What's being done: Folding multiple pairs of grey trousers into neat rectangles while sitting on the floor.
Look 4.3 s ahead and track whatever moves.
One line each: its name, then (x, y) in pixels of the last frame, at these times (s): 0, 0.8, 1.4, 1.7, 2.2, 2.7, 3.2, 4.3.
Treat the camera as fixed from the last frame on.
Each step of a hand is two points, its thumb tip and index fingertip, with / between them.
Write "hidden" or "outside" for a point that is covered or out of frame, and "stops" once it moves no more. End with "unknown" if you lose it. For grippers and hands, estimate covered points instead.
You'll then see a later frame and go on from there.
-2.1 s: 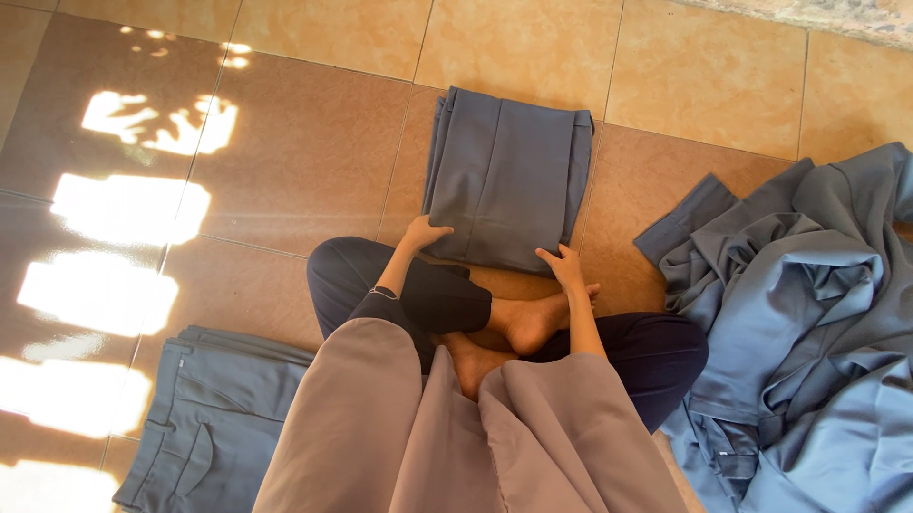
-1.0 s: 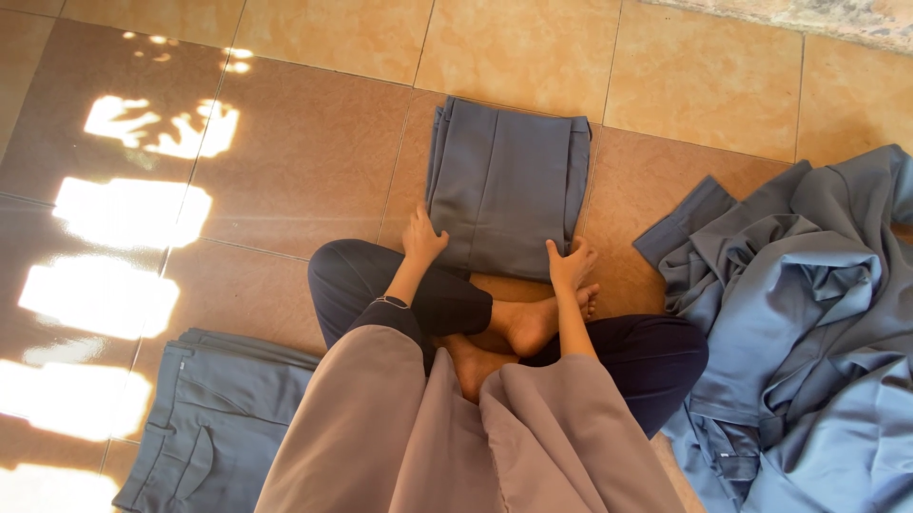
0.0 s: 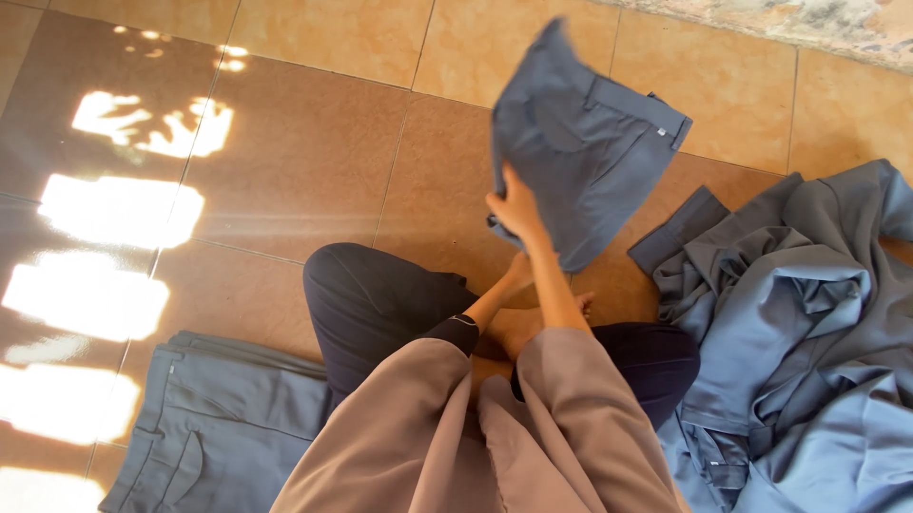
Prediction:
grey trousers: (582, 154) (529, 177) (517, 196) (517, 193) (516, 187) (521, 199) (528, 223) (289, 292)
left hand: (568, 253)/(565, 228) (454, 227)/(439, 211) (450, 214)/(431, 202) (439, 188)/(435, 186) (451, 194)/(430, 191) (465, 193)/(449, 199) (477, 184)/(457, 192) (199, 357)/(205, 345)
right hand: (489, 194)/(503, 159) (569, 244)/(595, 237) (571, 237)/(586, 237) (586, 224)/(591, 224) (573, 217)/(588, 222) (565, 220)/(576, 222) (584, 215)/(590, 218) (349, 250)/(351, 232)

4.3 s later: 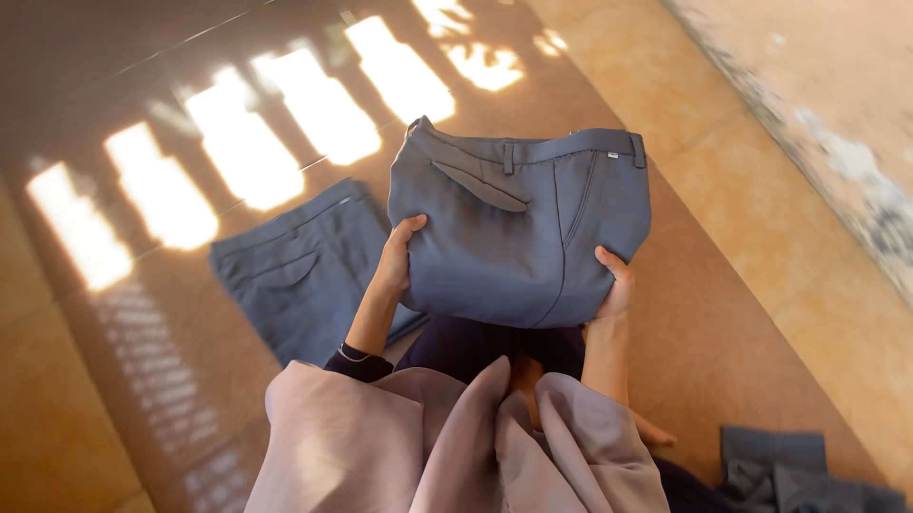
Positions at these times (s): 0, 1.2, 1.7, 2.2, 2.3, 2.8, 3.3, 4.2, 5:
grey trousers: (516, 228) (322, 276) (327, 272) (313, 271) (315, 272) (318, 272) (323, 266) stops
left hand: (428, 216)/(411, 210) (268, 329)/(262, 331) (270, 325)/(264, 328) (312, 307)/(272, 292) (314, 307)/(279, 294) (318, 309)/(282, 295) (330, 300)/(295, 285) (506, 221)/(485, 178) (699, 328)/(710, 282)
right hand: (595, 240)/(593, 228) (381, 279)/(383, 264) (391, 272)/(400, 252) (332, 297)/(331, 263) (337, 298)/(338, 265) (343, 298)/(342, 265) (351, 291)/(346, 261) (523, 232)/(553, 200) (725, 364)/(779, 367)

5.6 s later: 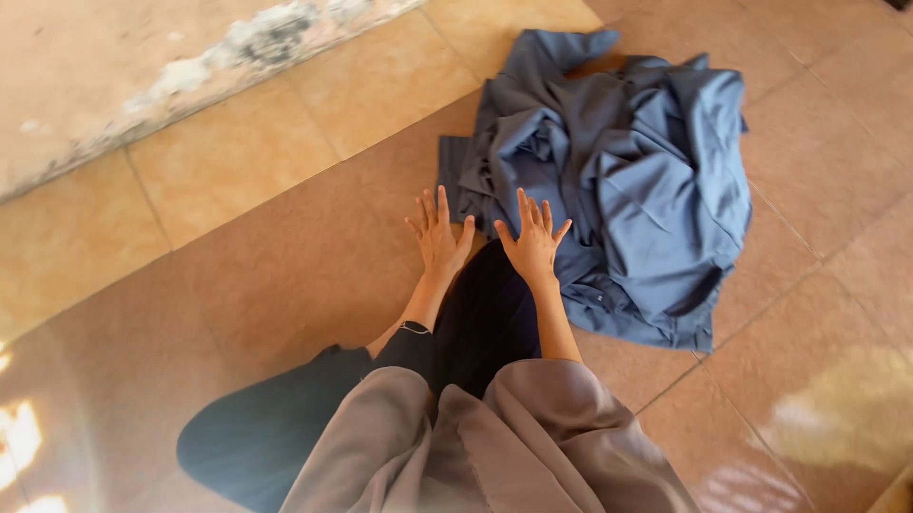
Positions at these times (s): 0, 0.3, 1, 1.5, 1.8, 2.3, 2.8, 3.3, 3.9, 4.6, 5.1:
grey trousers: (656, 200) (656, 200) (664, 212) (636, 226) (600, 222) (590, 204) (573, 193) (511, 193) (334, 256) (354, 261) (358, 281)
left hand: (473, 220)/(441, 187) (553, 227)/(530, 187) (569, 240)/(560, 216) (546, 249)/(535, 237) (535, 230)/(527, 228) (567, 285)/(560, 262) (549, 257)/(532, 238) (410, 249)/(387, 238) (277, 285)/(249, 291) (366, 325)/(324, 309) (282, 318)/(289, 289)
right hand: (495, 222)/(520, 190) (551, 238)/(576, 208) (598, 245)/(609, 230) (531, 279)/(535, 284) (595, 274)/(671, 233) (586, 274)/(588, 263) (574, 252)/(569, 236) (450, 225)/(440, 223) (288, 272)/(306, 235) (380, 264)/(379, 256) (380, 271)/(378, 261)

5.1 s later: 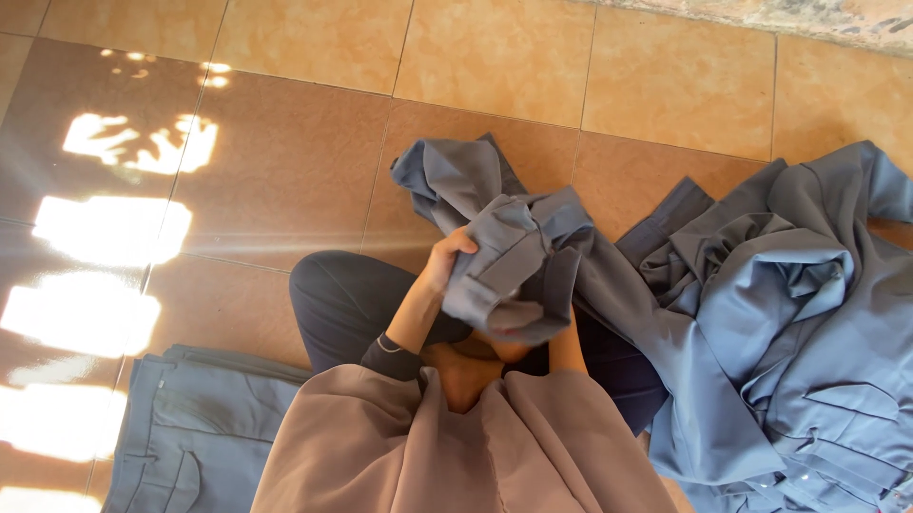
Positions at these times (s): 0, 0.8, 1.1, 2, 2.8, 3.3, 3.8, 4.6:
grey trousers: (528, 249) (531, 208) (529, 211) (530, 236) (528, 231) (535, 222) (492, 220) (477, 208)
left hand: (477, 248)/(496, 225) (503, 195)/(468, 161) (476, 224)/(458, 209) (525, 187)/(490, 171) (472, 192)/(465, 190) (479, 159)/(477, 179) (364, 119)/(389, 140) (314, 127)/(340, 129)
right hand: (547, 254)/(549, 243) (553, 248)/(548, 240) (546, 249)/(547, 239) (533, 231)/(555, 226) (594, 220)/(597, 218) (483, 200)/(475, 170) (513, 243)/(507, 244) (582, 268)/(597, 242)

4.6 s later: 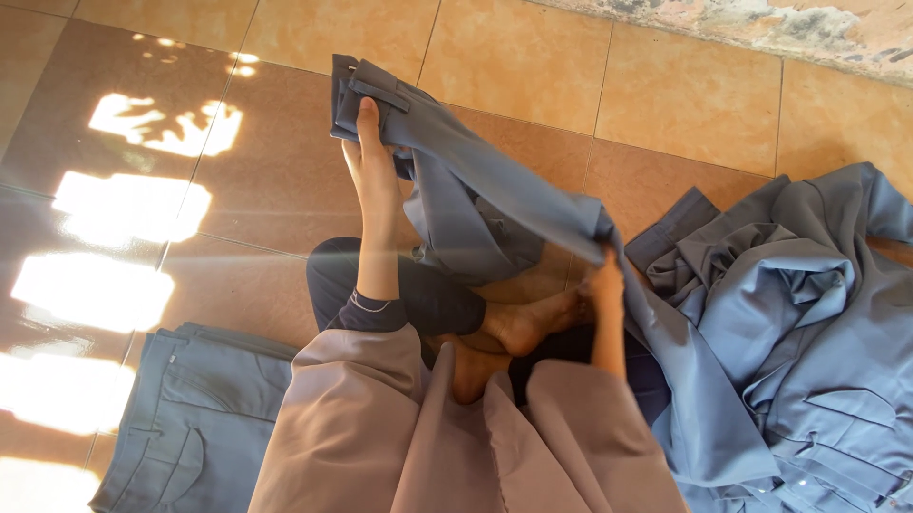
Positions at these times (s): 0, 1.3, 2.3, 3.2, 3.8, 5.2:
grey trousers: (499, 200) (468, 195) (593, 127) (525, 178) (533, 199) (482, 184)
left hand: (366, 101)/(388, 106) (338, 122)/(340, 99) (297, 105)/(287, 70) (524, 257)/(526, 239) (463, 197)/(478, 172) (460, 151)/(480, 127)
right hand: (593, 270)/(608, 246) (500, 267)/(502, 256) (735, 213)/(781, 199) (574, 237)/(572, 233) (587, 246)/(585, 243) (504, 273)/(505, 248)

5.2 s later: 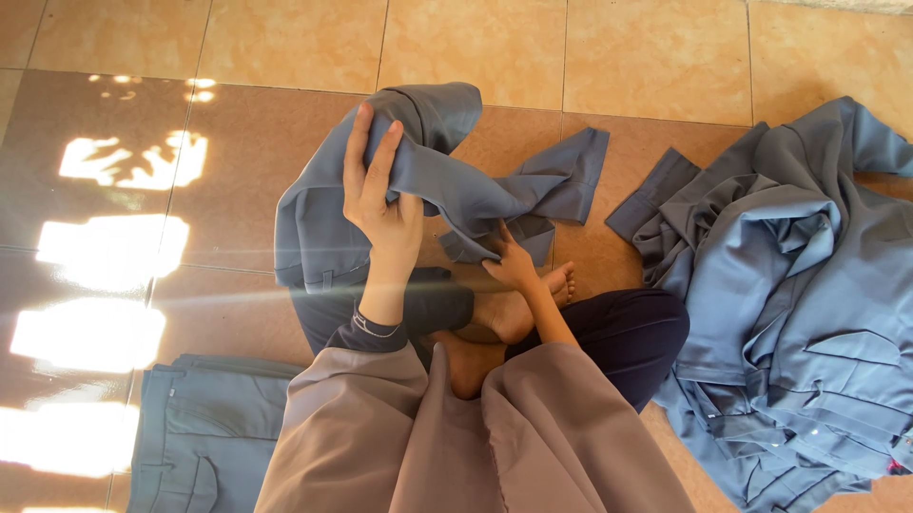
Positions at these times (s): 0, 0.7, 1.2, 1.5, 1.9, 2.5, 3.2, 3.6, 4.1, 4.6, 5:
grey trousers: (435, 178) (425, 168) (409, 206) (424, 209) (429, 122) (421, 172) (376, 166) (380, 167) (383, 167) (407, 178) (375, 177)
left hand: (386, 152)/(398, 124) (293, 144)/(293, 112) (263, 152)/(260, 123) (268, 140)/(253, 123) (241, 123)/(195, 96) (426, 238)/(410, 197) (340, 222)/(329, 203) (392, 241)/(378, 201) (396, 241)/(387, 203) (422, 258)/(422, 220) (426, 236)/(417, 221)
right hand: (482, 264)/(480, 238) (648, 203)/(649, 206) (567, 245)/(576, 242) (603, 215)/(599, 209) (694, 181)/(725, 168) (569, 251)/(578, 229) (567, 249)/(580, 231) (570, 239)/(587, 226) (611, 212)/(618, 219) (652, 196)/(666, 192) (516, 241)/(528, 216)

